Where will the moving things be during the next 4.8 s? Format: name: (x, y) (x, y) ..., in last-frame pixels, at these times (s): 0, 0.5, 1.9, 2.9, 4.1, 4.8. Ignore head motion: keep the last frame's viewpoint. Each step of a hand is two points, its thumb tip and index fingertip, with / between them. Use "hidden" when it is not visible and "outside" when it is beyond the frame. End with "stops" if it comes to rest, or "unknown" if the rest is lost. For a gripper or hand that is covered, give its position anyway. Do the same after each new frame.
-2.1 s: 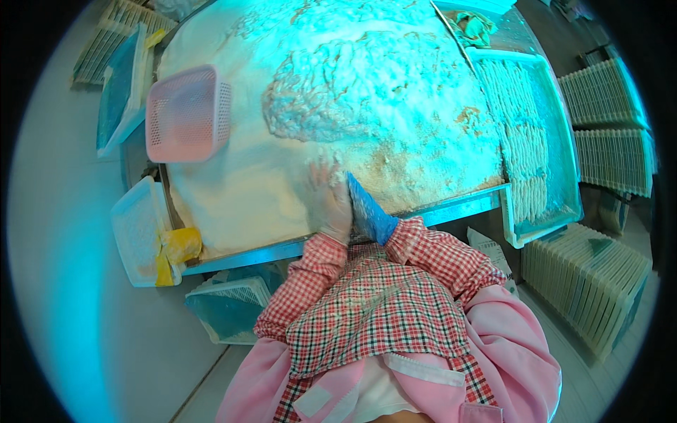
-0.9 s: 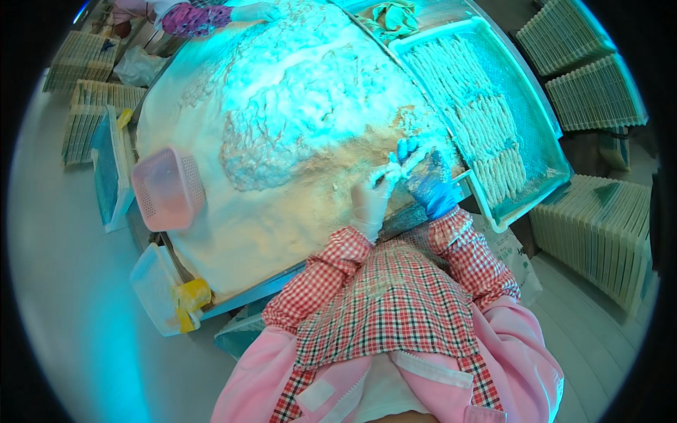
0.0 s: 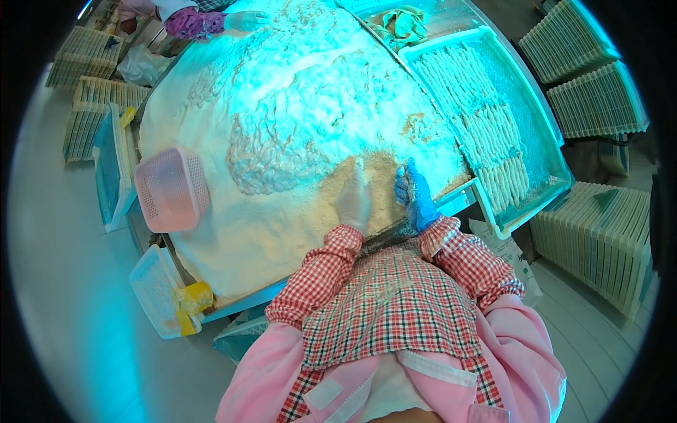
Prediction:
flour-coated meat strip: hidden hidden (365, 186) (407, 185) hidden hidden
flour-coated meat strip: hidden hidden hidden hidden (337, 192) (363, 181)
left hand: (373, 182)/(360, 168) (384, 201)/(384, 175) (357, 197)/(342, 186) (408, 180)/(394, 158) (339, 200)/(338, 185) (361, 183)/(351, 169)
right hand: (412, 163)/(395, 172) (426, 168)/(403, 169) (379, 186)/(371, 160) (402, 165)/(384, 162) (539, 165)/(541, 158) (389, 180)/(386, 169)

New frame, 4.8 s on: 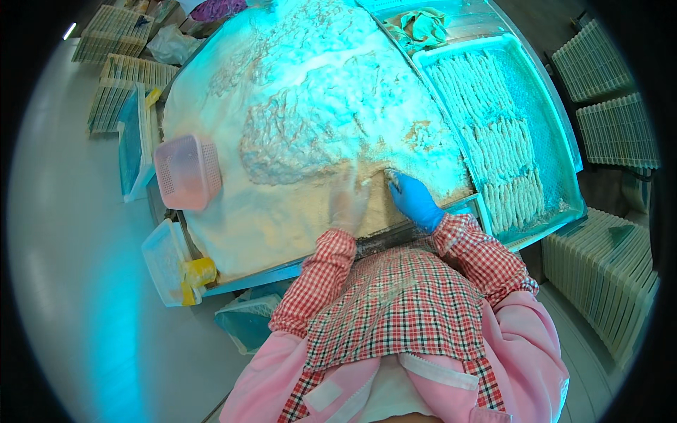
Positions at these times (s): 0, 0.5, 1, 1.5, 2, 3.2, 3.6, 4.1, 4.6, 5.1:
flour-coated meat strip: (365, 182) (413, 182) (538, 139) (525, 138) hidden hidden hidden hidden hidden hidden
flour-coated meat strip: hidden hidden hidden (331, 122) (355, 176) (419, 174) (543, 140) (533, 143) hidden hidden
flour-coated meat strip: hidden hidden hidden hidden hidden hidden hidden (331, 120) (354, 192) (354, 202)
left hand: (361, 185)/(352, 169) (414, 173)/(409, 147) (339, 106)/(329, 95) (340, 122)/(340, 119) (356, 182)/(340, 165) (409, 151)/(397, 133) (333, 102)/(333, 93) (337, 131)/(336, 122) (344, 184)/(338, 174) (336, 211)/(336, 202)
right hand: (388, 185)/(386, 174) (431, 177)/(418, 148) (539, 134)/(540, 129) (550, 128)/(537, 128) (445, 142)/(437, 128) (429, 162)/(414, 157) (546, 130)/(542, 127) (548, 138)/(542, 142) (483, 108)/(476, 98) (389, 207)/(379, 201)

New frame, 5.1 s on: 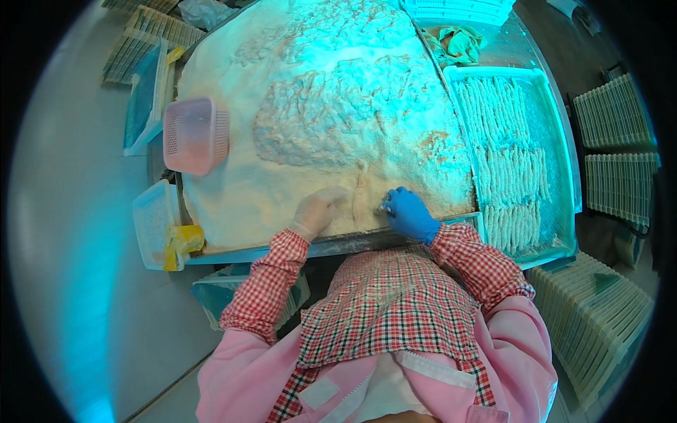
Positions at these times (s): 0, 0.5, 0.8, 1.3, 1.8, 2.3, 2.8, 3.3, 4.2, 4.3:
flour-coated meat strip: (359, 197) (371, 187) (399, 174) (539, 128) (523, 110) hidden hidden hidden hidden hidden
flour-coated meat strip: hidden hidden hidden hidden hidden (324, 173) (317, 188) (290, 192) (353, 178) (356, 180)
left hand: (340, 202)/(341, 194) (366, 176)/(359, 158) (398, 160)/(392, 139) (303, 98)/(292, 88) (308, 95)/(301, 92) (318, 194)/(321, 186) (305, 206)/(306, 194) (296, 191)/(294, 181) (346, 185)/(346, 168) (352, 189)/(352, 173)
right hand: (392, 208)/(383, 201) (383, 174)/(372, 172) (407, 164)/(390, 159) (543, 109)/(538, 112) (543, 107)/(538, 110) (482, 114)/(477, 101) (386, 179)/(378, 158) (393, 194)/(383, 182) (407, 155)/(405, 138) (411, 156)/(407, 136)

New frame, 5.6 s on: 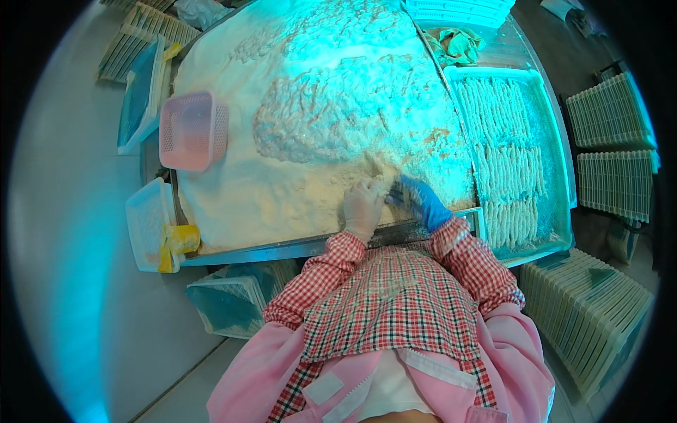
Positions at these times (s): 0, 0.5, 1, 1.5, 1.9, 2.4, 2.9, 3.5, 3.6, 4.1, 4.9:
flour-coated meat strip: (381, 187) (410, 190) (548, 188) (543, 174) (543, 174) hidden hidden hidden hidden hidden hidden
flour-coated meat strip: hidden hidden hidden hidden (307, 110) (332, 194) (357, 199) (401, 186) (410, 185) (554, 189) hidden
left hand: (383, 198)/(378, 182) (413, 179)/(405, 156) (324, 113)/(316, 101) (320, 95)/(312, 88) (320, 112)/(319, 102) (305, 195)/(309, 190) (345, 203)/(342, 189) (404, 179)/(399, 161) (408, 172)/(403, 151) (303, 103)/(293, 103) (331, 179)/(326, 170)
right hand: (400, 176)/(391, 177) (414, 179)/(402, 161) (556, 177)/(546, 177) (555, 178)/(546, 181) (557, 169)/(557, 164) (402, 180)/(401, 159) (384, 210)/(376, 191) (400, 174)/(389, 161) (409, 171)/(392, 163) (558, 178)/(551, 176) (532, 160)/(533, 150)

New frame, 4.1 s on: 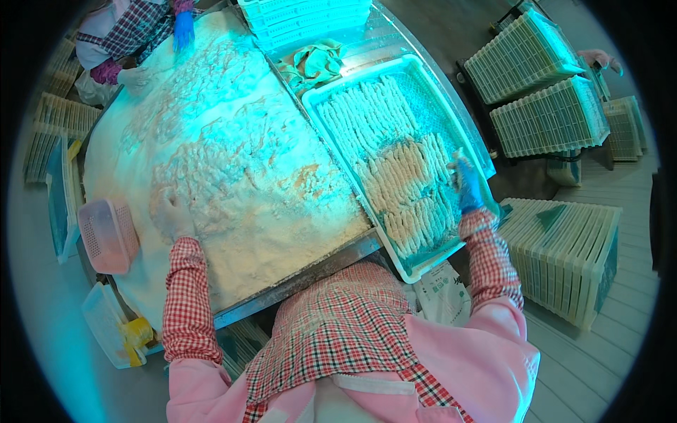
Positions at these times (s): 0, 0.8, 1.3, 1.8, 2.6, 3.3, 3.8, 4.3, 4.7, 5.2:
flour-coated meat strip: hidden (244, 252) (245, 250) (249, 225) (266, 224) (286, 230) (299, 226) (296, 231) (304, 227) (297, 225)
left hand: (180, 188)/(173, 189) (228, 249)/(222, 241) (244, 251)/(237, 249) (252, 242)/(242, 235) (266, 228)/(258, 223) (294, 230)/(279, 206) (278, 214)/(265, 192) (292, 223)/(279, 201) (298, 215)/(285, 190) (271, 216)/(251, 201)
right hand: (459, 157)/(451, 157) (423, 152)/(422, 140) (336, 180)/(334, 164) (317, 175)/(313, 166) (294, 202)/(287, 199) (286, 219)/(272, 216) (302, 207)/(284, 208) (291, 212)/(279, 212) (301, 214)/(290, 203) (300, 201)/(285, 209)

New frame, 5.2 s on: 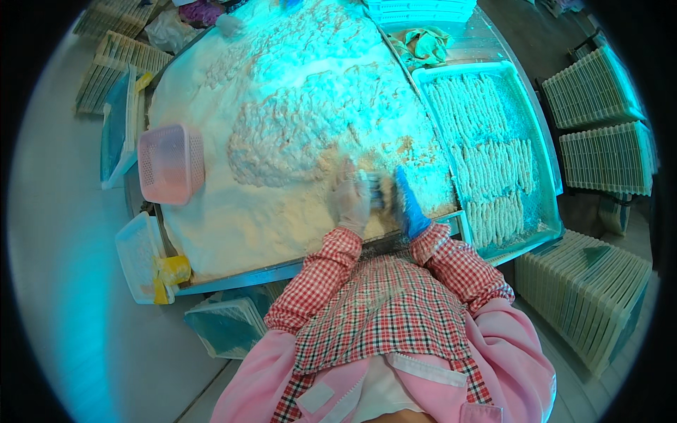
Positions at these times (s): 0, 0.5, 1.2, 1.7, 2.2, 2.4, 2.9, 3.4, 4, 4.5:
flour-coated meat strip: (387, 192) (440, 185) (528, 163) hidden hidden hidden hidden hidden hidden hidden
flour-coated meat strip: hidden hidden (341, 135) (344, 171) (353, 165) (347, 184) (344, 194) (357, 197) (401, 184) (512, 116)
left hand: (366, 176)/(347, 157) (364, 215)/(363, 186) (339, 141)/(348, 132) (344, 186)/(339, 168) (355, 176)/(351, 163) (344, 192)/(346, 179) (343, 198)/(345, 192) (358, 209)/(349, 193) (401, 176)/(394, 149) (324, 113)/(330, 95)
right hand: (399, 169)/(380, 174) (453, 163)/(438, 162) (543, 162)/(535, 161) (449, 166)/(447, 156) (391, 187)/(379, 175) (383, 206)/(375, 198) (376, 163)/(370, 159) (390, 190)/(387, 182) (406, 171)/(386, 162) (510, 101)/(504, 102)

